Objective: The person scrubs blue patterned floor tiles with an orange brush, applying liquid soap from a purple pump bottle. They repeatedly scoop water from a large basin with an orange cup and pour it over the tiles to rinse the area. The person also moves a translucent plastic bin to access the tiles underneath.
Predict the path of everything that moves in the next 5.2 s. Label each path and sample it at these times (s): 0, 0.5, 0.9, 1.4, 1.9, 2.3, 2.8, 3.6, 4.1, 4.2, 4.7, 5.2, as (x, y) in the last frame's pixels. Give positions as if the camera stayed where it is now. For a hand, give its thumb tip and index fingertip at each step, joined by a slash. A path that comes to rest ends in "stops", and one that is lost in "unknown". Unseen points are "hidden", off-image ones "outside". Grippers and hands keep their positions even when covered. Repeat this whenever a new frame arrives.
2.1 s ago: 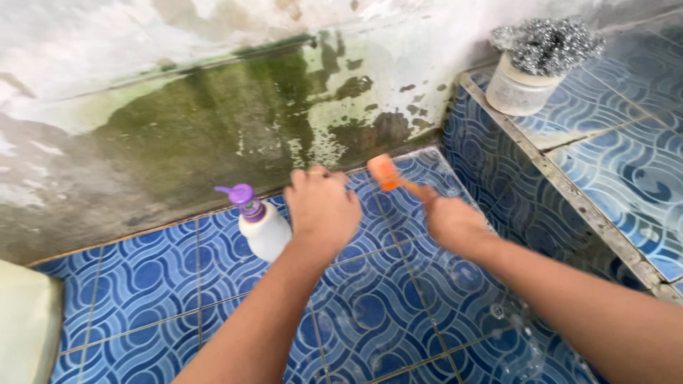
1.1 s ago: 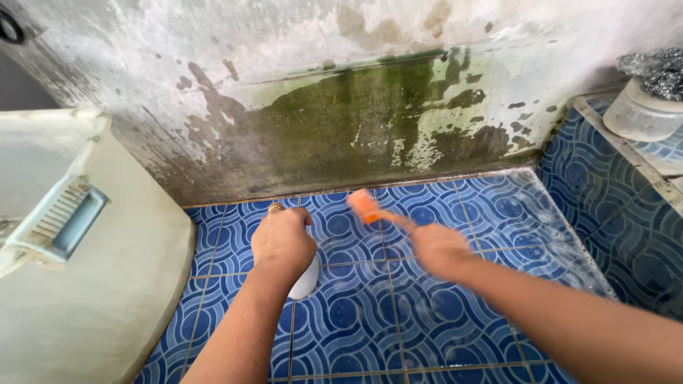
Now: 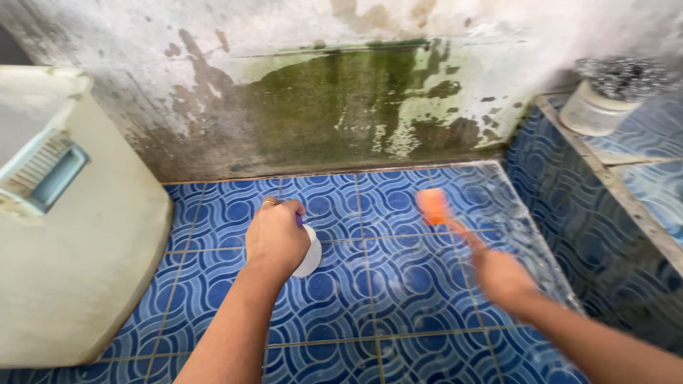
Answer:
orange long-handled scrub brush: (463, 233) (570, 263) (520, 282) (500, 305) (503, 324) (519, 320) (541, 314) (563, 230) (531, 203) (549, 244) (580, 254) (635, 346)
white soap bottle with purple pump: (308, 246) (368, 252) (386, 244) (377, 234) (374, 217) stops
left hand: (293, 230)/(300, 217) (362, 229)/(373, 214) (382, 223)/(391, 210) (375, 206)/(380, 196) (421, 205)/(429, 175) (455, 221)/(458, 182) (470, 239)/(478, 201) (439, 249)/(457, 215) (418, 253)/(436, 223) (419, 256)/(437, 224) (430, 263)/(448, 234) (434, 261)/(453, 234)
right hand: (475, 253)/(476, 254) (571, 279)/(571, 277) (560, 326)/(536, 290) (550, 352)/(517, 303) (557, 368)/(521, 318) (547, 356)/(527, 320) (569, 359)/(550, 318) (573, 246)/(565, 230) (543, 218)/(539, 202) (569, 270)/(561, 245) (612, 285)/(577, 241) outside/(646, 336)

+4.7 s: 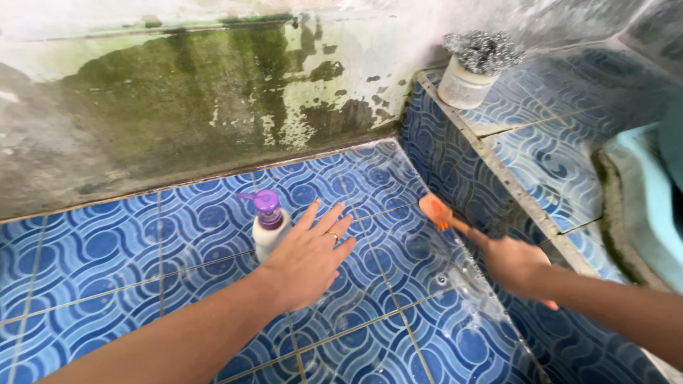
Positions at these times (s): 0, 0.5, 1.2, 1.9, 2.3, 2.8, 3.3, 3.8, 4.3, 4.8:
orange long-handled scrub brush: (474, 235) (521, 310) (526, 316) (514, 284) (523, 309) (520, 327) (481, 244) (502, 269) (525, 342) (477, 269)
left hand: (334, 276)/(350, 239) (338, 273)/(356, 239) (365, 296)/(387, 258) (365, 288)/(384, 252) (367, 289)/(382, 250) (363, 286)/(379, 246) (353, 276)/(365, 232) (360, 275)/(371, 232) (344, 278)/(357, 234) (364, 276)/(373, 232)
right hand: (501, 261)/(471, 222) (567, 350)/(528, 300) (552, 351)/(526, 307) (528, 308)/(513, 281) (553, 345)/(525, 302) (545, 364)/(524, 324) (494, 265)/(484, 242) (518, 289)/(504, 263) outside/(540, 343) (493, 294)/(481, 265)

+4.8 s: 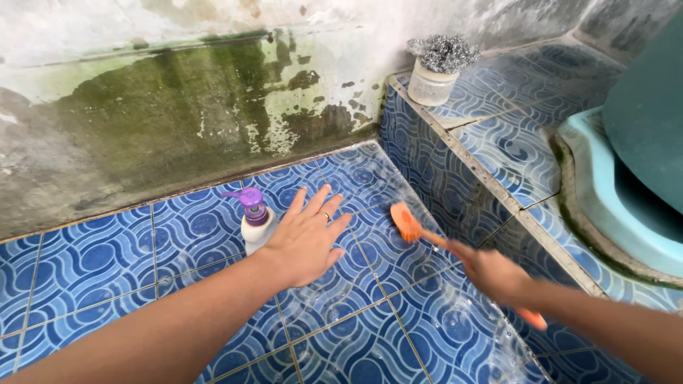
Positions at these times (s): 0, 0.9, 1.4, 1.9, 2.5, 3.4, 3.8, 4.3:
orange long-handled scrub brush: (448, 245) (477, 301) (430, 231) (427, 243) (442, 280) (385, 236) (426, 314) (425, 293)
left hand: (338, 255)/(344, 215) (327, 254)/(332, 216) (342, 249)/(345, 211) (339, 257)/(343, 219) (338, 260)/(343, 221) (326, 263)/(330, 223) (318, 264)/(324, 224) (322, 256)/(325, 218)
right hand: (463, 265)/(451, 241) (517, 337)/(493, 299) (450, 249)/(435, 229) (444, 262)/(427, 240) (466, 305)/(444, 272) (404, 253)/(387, 228) (484, 351)/(439, 302) (469, 323)/(434, 284)

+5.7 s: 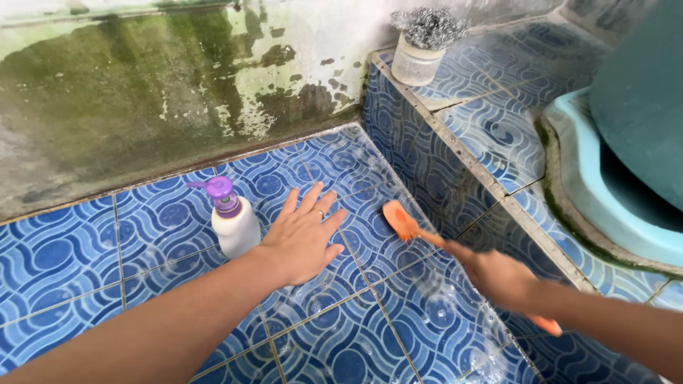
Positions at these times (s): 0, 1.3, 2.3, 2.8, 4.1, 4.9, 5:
orange long-handled scrub brush: (446, 245) (504, 307) (447, 275) (455, 260) (397, 232) (348, 309) (347, 313)
white soap bottle with purple pump: (234, 222) (234, 222) (234, 222) (234, 222) (234, 222) (192, 299) (180, 312)
left hand: (339, 249)/(341, 213) (346, 259)/(349, 221) (328, 272)/(325, 225) (290, 260)/(282, 217) (240, 230)/(235, 187) (201, 244)/(206, 228) (189, 244)/(192, 229)
right hand: (467, 269)/(448, 244) (544, 344)/(511, 300) (464, 303)/(445, 271) (471, 282)/(454, 251) (412, 246)/(394, 223) (389, 317)/(358, 296) (386, 320)/(353, 306)

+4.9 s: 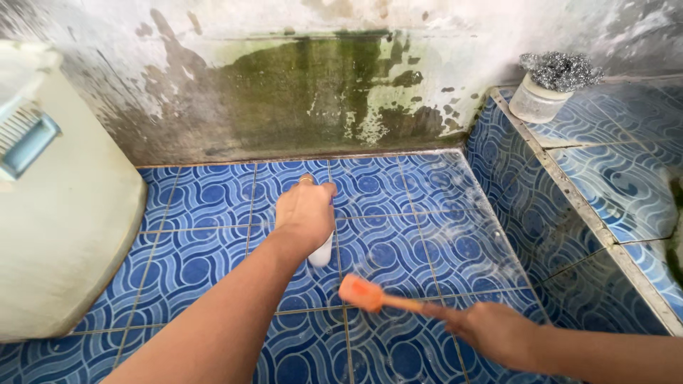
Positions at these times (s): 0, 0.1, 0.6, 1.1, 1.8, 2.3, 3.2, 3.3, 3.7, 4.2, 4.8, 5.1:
orange long-handled scrub brush: (420, 307) (419, 311) (383, 302) (428, 245) (398, 293) (464, 223) (395, 310) (412, 310) (477, 221) (488, 252) (415, 300) (496, 263)
white soap bottle with purple pump: (322, 241) (316, 246) (247, 248) (236, 254) (246, 221) stops
left hand: (326, 208)/(332, 198) (320, 205)/(323, 195) (255, 214)/(262, 202) (252, 219)/(256, 205) (273, 212)/(279, 179) (313, 202)/(302, 174) (346, 200)/(332, 170) (342, 199)/(327, 169) (332, 211)/(318, 179) (312, 215)/(303, 185) (302, 216)/(293, 187) (303, 217)/(294, 189)
right hand: (459, 328)/(433, 299) (456, 330)/(426, 306) (413, 315)/(401, 300) (444, 266)/(429, 243) (423, 308)/(419, 303) (479, 240)/(469, 222) (427, 315)/(403, 293) (446, 321)/(422, 299) (489, 228)/(480, 210) (514, 235)/(533, 244) (426, 294)/(446, 292) (507, 253)/(526, 252)

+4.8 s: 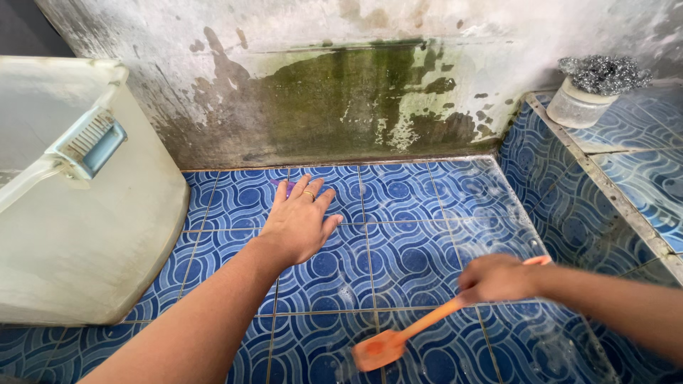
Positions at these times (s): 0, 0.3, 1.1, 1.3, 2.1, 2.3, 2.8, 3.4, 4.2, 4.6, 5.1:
orange long-handled scrub brush: (448, 308) (535, 275) (449, 301) (438, 315) (476, 247) (421, 276) (456, 268) (433, 271) (400, 315) (486, 263) (446, 288)
white soap bottle with purple pump: (286, 191) (286, 191) (286, 191) (286, 191) (291, 230) (290, 232) (262, 247) (256, 244) hidden hidden (260, 266)
left hand: (339, 218)/(330, 190) (340, 220)/(331, 192) (334, 219)/(324, 192) (328, 221)/(318, 194) (275, 226)/(290, 196) (279, 226)/(292, 212) (261, 226)/(270, 217) (252, 227)/(261, 214) (299, 227)/(289, 194) (286, 234)/(274, 201) (275, 232)/(262, 202)
right hand: (460, 302)/(481, 302) (547, 265)/(568, 265) (463, 296)/(472, 292) (453, 307)/(461, 304) (481, 248)/(488, 244) (433, 272)/(446, 272) (464, 262)/(467, 253) (438, 268)/(447, 265) (409, 313)/(425, 310) (487, 260)/(512, 256) (451, 284)/(465, 277)

